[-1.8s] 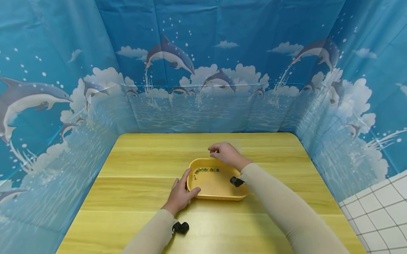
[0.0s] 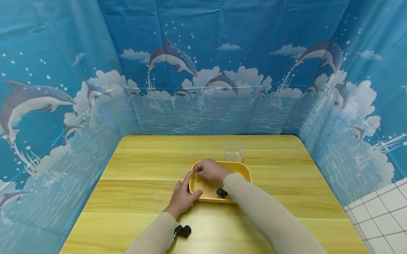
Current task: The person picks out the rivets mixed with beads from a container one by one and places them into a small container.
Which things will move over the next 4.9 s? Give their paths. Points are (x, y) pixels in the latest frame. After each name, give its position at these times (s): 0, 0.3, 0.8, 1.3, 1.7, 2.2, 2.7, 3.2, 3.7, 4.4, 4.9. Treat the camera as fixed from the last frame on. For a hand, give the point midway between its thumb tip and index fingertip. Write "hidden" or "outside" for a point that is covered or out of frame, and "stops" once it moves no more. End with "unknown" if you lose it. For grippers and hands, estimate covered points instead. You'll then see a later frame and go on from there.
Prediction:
right hand: (201, 174) (202, 177) (202, 181) stops

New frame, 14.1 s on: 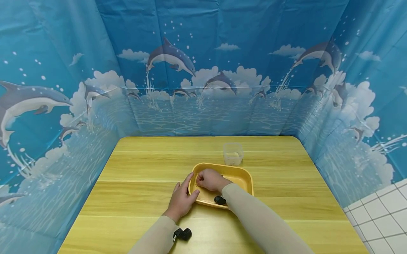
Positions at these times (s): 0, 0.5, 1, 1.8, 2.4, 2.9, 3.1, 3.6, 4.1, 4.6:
small metal rivet: hidden hidden hidden hidden (197, 181) (199, 178) (200, 174) (217, 152) (230, 146) hidden
right hand: (204, 184) (204, 184) (204, 185) (204, 185) (204, 185) (205, 179) (207, 174) (222, 153) (237, 145) (221, 153)

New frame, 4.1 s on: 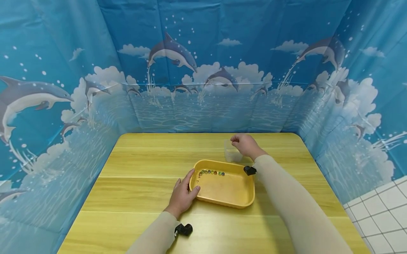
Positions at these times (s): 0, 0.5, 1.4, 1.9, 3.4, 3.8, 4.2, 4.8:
right hand: (238, 142) (222, 150) (208, 177) stops

